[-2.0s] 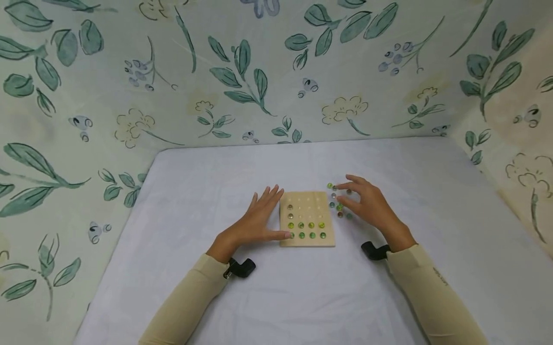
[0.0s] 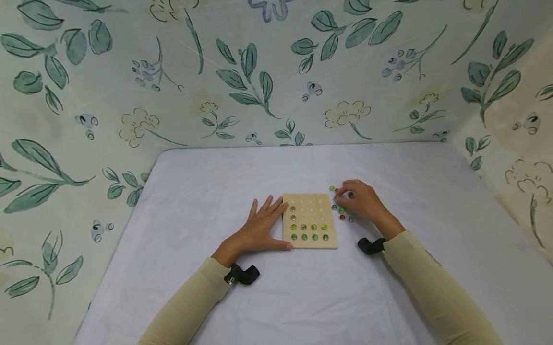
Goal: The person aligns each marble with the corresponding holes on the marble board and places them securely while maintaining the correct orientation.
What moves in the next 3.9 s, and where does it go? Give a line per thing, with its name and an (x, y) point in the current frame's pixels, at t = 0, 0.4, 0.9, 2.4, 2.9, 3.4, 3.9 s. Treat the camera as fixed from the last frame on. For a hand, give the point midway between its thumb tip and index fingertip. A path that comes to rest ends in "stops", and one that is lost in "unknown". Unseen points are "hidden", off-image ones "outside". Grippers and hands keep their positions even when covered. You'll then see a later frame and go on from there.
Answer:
clear bluish glass marble: (336, 197) (336, 197) (337, 195) (301, 199) (295, 201) stops
right hand: (342, 199) (342, 199) (343, 197) (306, 201) (300, 203) stops

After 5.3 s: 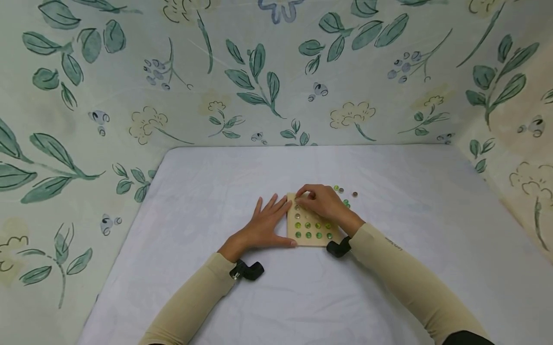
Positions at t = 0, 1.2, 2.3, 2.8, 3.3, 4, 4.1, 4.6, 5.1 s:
red-brown glass marble: hidden hidden hidden (345, 213) (346, 214) (345, 214) (345, 214) (339, 213) (327, 214)
right hand: (301, 199) (317, 192) (348, 213) (350, 216) (351, 217) (351, 216) (350, 216) (345, 215) (332, 214)

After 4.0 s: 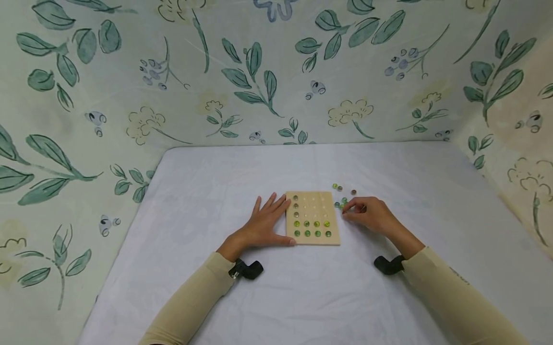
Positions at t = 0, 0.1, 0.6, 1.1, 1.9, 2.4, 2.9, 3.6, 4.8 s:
red-brown glass marble: (344, 212) (344, 212) (338, 211) (326, 212) (308, 213) stops
right hand: (349, 214) (349, 214) (343, 213) (331, 212) (313, 215) (310, 216) (310, 215) (309, 215) (328, 202)

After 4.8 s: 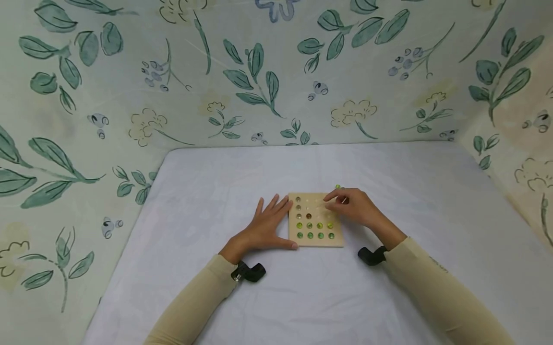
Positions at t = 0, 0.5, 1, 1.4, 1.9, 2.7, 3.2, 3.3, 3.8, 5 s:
red-brown glass marble: (356, 194) (356, 194) (356, 194) (356, 194) (356, 194) (356, 195) (356, 195) (356, 195) (357, 194) (336, 203)
right hand: (331, 204) (345, 194) (353, 190) (359, 191) (362, 193) (363, 196) (363, 196) (363, 195) (364, 194) (342, 204)

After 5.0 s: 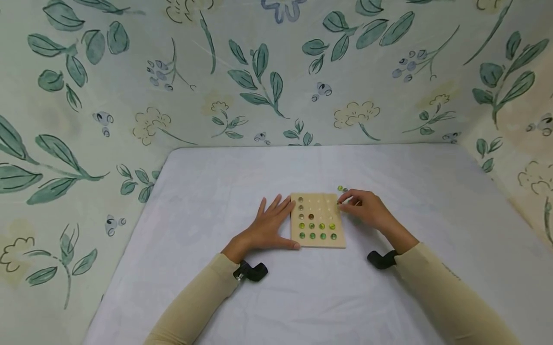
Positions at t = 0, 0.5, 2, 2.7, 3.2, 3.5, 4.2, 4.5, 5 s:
red-brown glass marble: (339, 204) (331, 208) (320, 216) stops
right hand: (344, 205) (337, 208) (326, 218) (325, 218) (327, 216) (331, 212) (346, 196) (350, 194) (352, 192)

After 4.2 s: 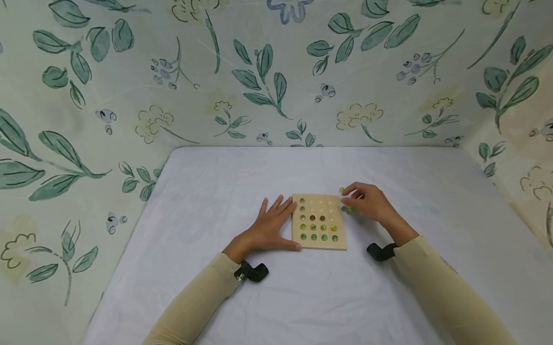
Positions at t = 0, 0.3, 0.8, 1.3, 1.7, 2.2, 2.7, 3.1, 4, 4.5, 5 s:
red-brown glass marble: (347, 192) (347, 192) (347, 192) (347, 192) (347, 195) (347, 196) (346, 196) (347, 194) (343, 203) (338, 211) (334, 217)
right hand: (348, 198) (352, 196) (354, 194) (354, 193) (353, 195) (354, 196) (353, 196) (353, 195) (349, 203) (343, 212) (340, 218)

